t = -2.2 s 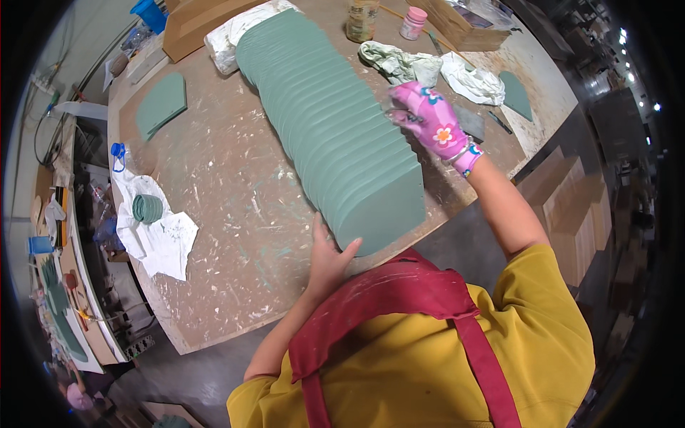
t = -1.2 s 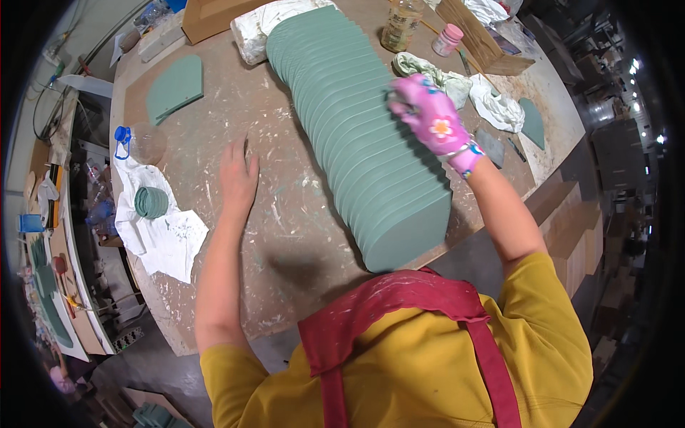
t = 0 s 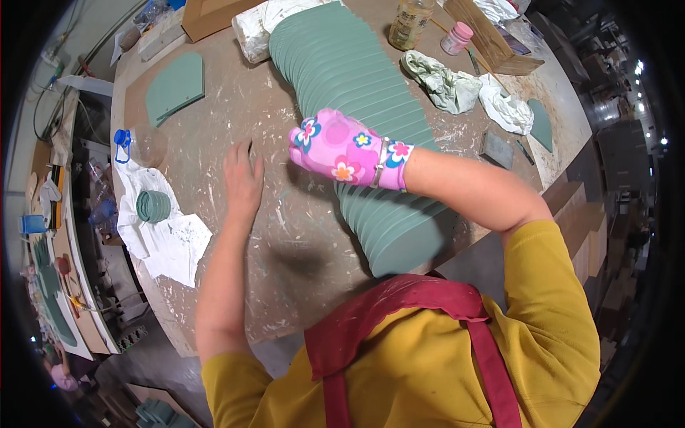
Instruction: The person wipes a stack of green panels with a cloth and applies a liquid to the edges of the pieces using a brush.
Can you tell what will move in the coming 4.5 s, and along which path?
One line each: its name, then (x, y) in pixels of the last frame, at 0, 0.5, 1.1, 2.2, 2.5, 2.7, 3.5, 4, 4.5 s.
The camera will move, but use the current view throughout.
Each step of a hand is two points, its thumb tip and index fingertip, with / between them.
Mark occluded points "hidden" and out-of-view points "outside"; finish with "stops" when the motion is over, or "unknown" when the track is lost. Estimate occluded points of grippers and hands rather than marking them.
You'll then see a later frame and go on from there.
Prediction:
small gray sanding sponge: hidden (406, 82) (409, 76) (361, 72) (348, 72) (409, 58) (404, 50) (355, 52) hidden
left hand: (259, 155)/(248, 137) (260, 153)/(249, 136) (258, 156)/(248, 138) (260, 128)/(248, 113) stops
right hand: (318, 155)/(306, 147) (410, 92)/(401, 67) (410, 84)/(404, 61) (331, 116)/(316, 101) (357, 87)/(346, 68) (405, 59)/(407, 46) (393, 53)/(394, 39) (354, 63)/(354, 48) (298, 92)/(292, 87)

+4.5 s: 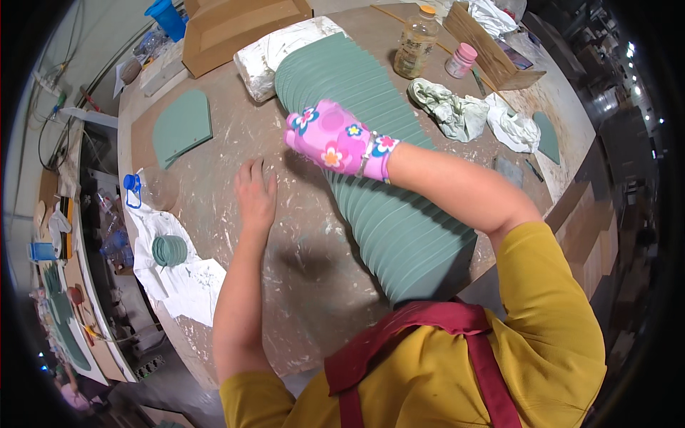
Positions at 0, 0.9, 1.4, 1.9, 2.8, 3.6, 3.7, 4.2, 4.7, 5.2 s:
small gray sanding sponge: hidden hidden (353, 69) hidden hidden (319, 83) (336, 68) (353, 58) (369, 50) (383, 43)
left hand: (272, 173)/(259, 155) (272, 174)/(259, 156) (262, 147)/(247, 131) (262, 147)/(247, 134) stops
right hand: (309, 136)/(303, 131) (312, 125)/(308, 119) (361, 74)/(360, 63) (308, 121)/(302, 116) (328, 90)/(304, 84) (327, 83)/(315, 65) (337, 76)/(332, 60) (302, 106)/(294, 99) (342, 61)/(339, 51) (377, 43)/(381, 37)

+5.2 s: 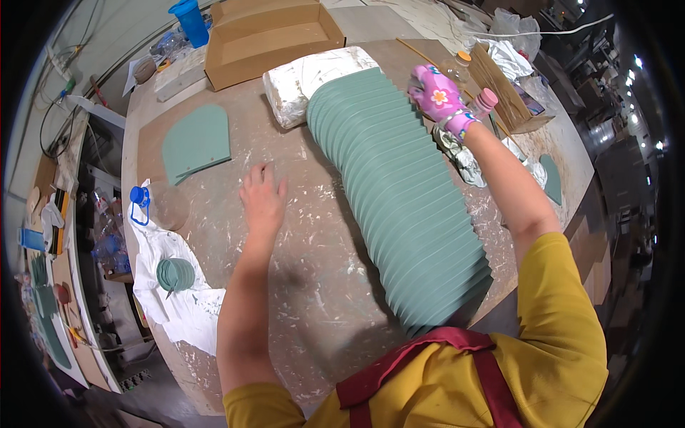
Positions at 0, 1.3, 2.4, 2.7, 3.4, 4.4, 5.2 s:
small gray sanding sponge: (414, 83) (391, 81) (372, 72) hidden hidden (353, 74) (401, 67)
right hand: (408, 83)/(412, 77) (394, 83)/(388, 67) (367, 75)/(374, 70) (332, 77)/(331, 76) (305, 105)/(305, 99) (357, 76)/(352, 67) (402, 64)/(400, 55)

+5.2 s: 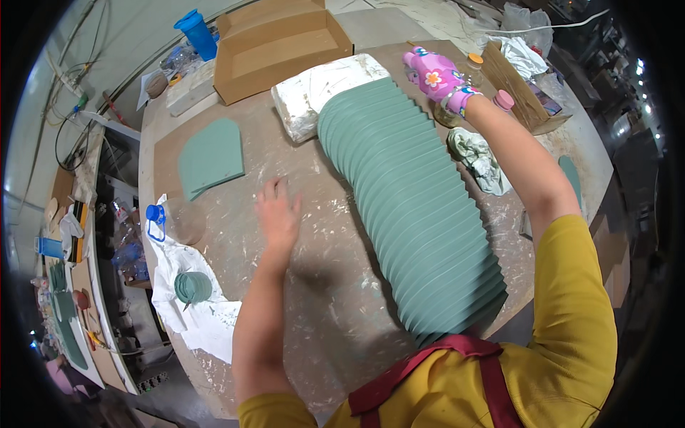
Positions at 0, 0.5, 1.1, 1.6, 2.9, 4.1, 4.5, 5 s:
small gray sanding sponge: (412, 73) (422, 77) (435, 83) (472, 119) (438, 116) (433, 191) (443, 196) (442, 228)
left hand: (297, 194)/(283, 176) (295, 194)/(282, 177) (293, 192)/(280, 176) (296, 189)/(284, 171) (416, 357)/(396, 322) (428, 351)/(389, 306) (427, 342)/(384, 303) (429, 337)/(384, 300)
right hand: (412, 70)/(410, 60) (381, 68)/(376, 57) (434, 81)/(435, 65) (466, 119)/(470, 106) (437, 116)/(437, 101) (432, 189)/(426, 159) (447, 191)/(437, 170) (411, 295)/(388, 284)

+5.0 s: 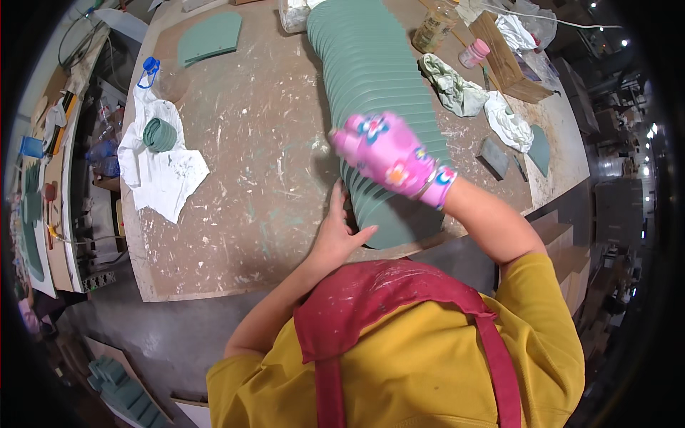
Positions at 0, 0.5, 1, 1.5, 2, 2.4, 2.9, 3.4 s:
small gray sanding sponge: (395, 89) (389, 112) (400, 115) (258, 139) (174, 166) (194, 173) stops
crumpled green-stained white rag: (448, 85) (448, 85) (448, 85) (448, 85) (448, 85) (448, 85) (443, 67) (423, 164)
left hand: (373, 227)/(334, 178) (375, 225)/(336, 177) (373, 223)/(336, 174) (374, 220)/(345, 176) (369, 243)/(368, 216) (366, 228)/(337, 182) (362, 216)/(318, 181) (381, 208)/(333, 172)
right hand: (359, 153)/(338, 129) (395, 112)/(390, 91) (393, 129)/(385, 100) (324, 171)/(316, 144) (172, 162)/(177, 159) (416, 62)/(419, 47) (436, 76)/(436, 62) (453, 178)/(436, 157)

